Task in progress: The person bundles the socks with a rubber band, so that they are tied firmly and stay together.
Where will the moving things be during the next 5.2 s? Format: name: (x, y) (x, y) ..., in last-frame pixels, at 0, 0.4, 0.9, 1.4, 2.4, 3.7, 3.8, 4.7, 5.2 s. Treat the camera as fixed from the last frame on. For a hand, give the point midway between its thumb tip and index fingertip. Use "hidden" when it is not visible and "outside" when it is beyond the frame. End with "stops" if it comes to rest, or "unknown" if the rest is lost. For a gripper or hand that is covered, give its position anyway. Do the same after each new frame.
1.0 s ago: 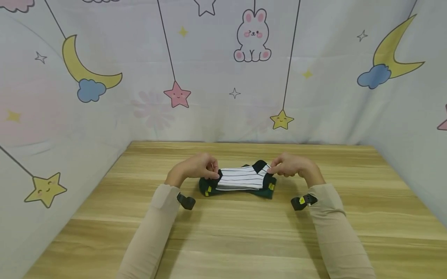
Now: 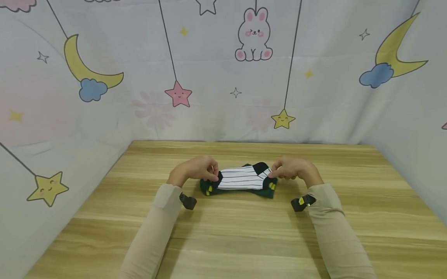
left hand: (212, 178) (212, 178) (213, 180) (214, 181) (214, 182) (214, 182) (214, 182) (217, 181) (221, 180)
right hand: (267, 176) (267, 176) (267, 178) (266, 179) (266, 179) (266, 179) (266, 180) (269, 179) (279, 179)

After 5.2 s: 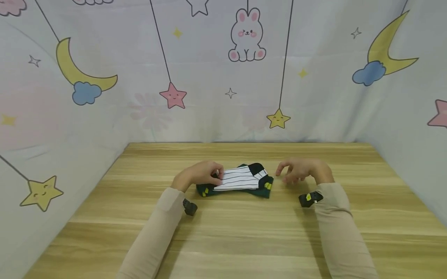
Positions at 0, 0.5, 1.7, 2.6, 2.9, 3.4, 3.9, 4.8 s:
stack of striped and dark green socks: (237, 180) (238, 180) (240, 182) (237, 186) (237, 186) (237, 179) (235, 169) (227, 154)
blue rubber band: hidden hidden (321, 201) (317, 197) (314, 194) (309, 190) (290, 181) (269, 153)
left hand: (218, 181) (229, 175) (250, 172) (249, 173) (249, 169) (247, 160) (242, 154) (232, 138)
right hand: (275, 178) (287, 183) (310, 196) (304, 190) (300, 188) (294, 182) (286, 175) (261, 137)

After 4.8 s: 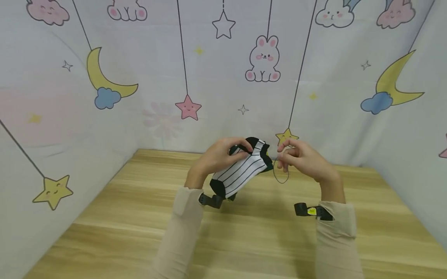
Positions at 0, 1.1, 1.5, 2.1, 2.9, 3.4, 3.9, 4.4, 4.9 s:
stack of striped and dark green socks: (240, 168) (237, 159) (238, 160) (236, 157) (235, 149) (238, 147) (240, 143) (238, 147) (238, 153)
blue rubber band: (281, 170) (279, 146) (274, 149) (279, 145) (279, 133) (270, 136) (269, 138) (277, 134) (274, 135)
left hand: (245, 153) (237, 141) (238, 142) (235, 140) (231, 132) (232, 129) (229, 126) (232, 127) (234, 131)
right hand: (273, 155) (278, 135) (268, 141) (271, 143) (269, 129) (263, 131) (261, 132) (270, 128) (267, 131)

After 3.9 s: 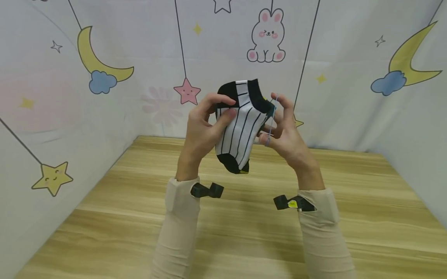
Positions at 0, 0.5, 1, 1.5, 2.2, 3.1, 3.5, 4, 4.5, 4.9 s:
stack of striped and dark green socks: (240, 127) (238, 132) (239, 138) (240, 140) (240, 147) (238, 155) (247, 149) (256, 142) (263, 133) (264, 134)
blue rubber band: (272, 121) (280, 116) (277, 118) (278, 118) (268, 126) (256, 130) (255, 116) (259, 113) (260, 109) (267, 115)
left hand: (229, 109) (232, 110) (234, 115) (237, 115) (247, 120) (253, 125) (248, 112) (244, 110) (240, 108) (250, 121)
right hand: (264, 115) (273, 111) (269, 113) (269, 115) (259, 124) (247, 129) (257, 123) (273, 111) (286, 105) (285, 103)

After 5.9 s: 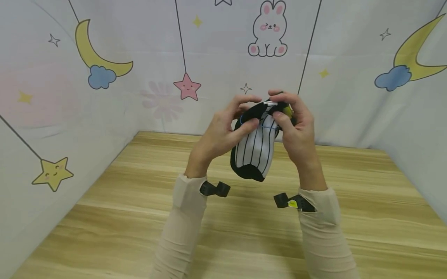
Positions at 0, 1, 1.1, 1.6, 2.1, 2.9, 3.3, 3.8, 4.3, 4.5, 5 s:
stack of striped and dark green socks: (258, 139) (255, 140) (253, 139) (245, 131) (241, 129) (230, 118) (227, 116) (228, 114) (227, 109) (227, 110) (225, 117)
blue rubber band: (266, 127) (262, 130) (260, 129) (254, 121) (252, 120) (257, 111) (260, 111) (267, 111) (264, 103) (256, 107) (248, 122)
left hand: (254, 112) (251, 118) (249, 117) (241, 108) (237, 106) (215, 95) (211, 94) (212, 93) (207, 90) (208, 90) (211, 93)
right hand: (269, 106) (264, 112) (263, 112) (255, 124) (256, 122) (282, 117) (284, 117) (323, 105) (317, 90) (308, 88) (286, 93)

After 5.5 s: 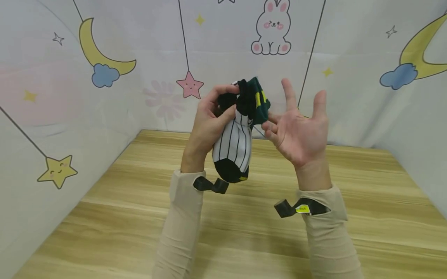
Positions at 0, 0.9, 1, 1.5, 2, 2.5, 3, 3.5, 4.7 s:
stack of striped and dark green socks: (236, 130) (234, 132) (233, 133) (236, 152) (236, 164) (235, 163) (239, 151) (240, 148) (257, 137)
blue rubber band: (256, 129) (261, 127) (263, 127) (276, 125) (271, 148) (270, 146) (262, 135) (255, 128) (277, 112)
left hand: (232, 100) (240, 105) (240, 107) (255, 132) (258, 160) (258, 151) (245, 118) (244, 115) (262, 121)
right hand: (298, 86) (309, 83) (311, 83) (315, 84) (275, 106) (288, 112) (277, 120) (269, 117) (313, 98)

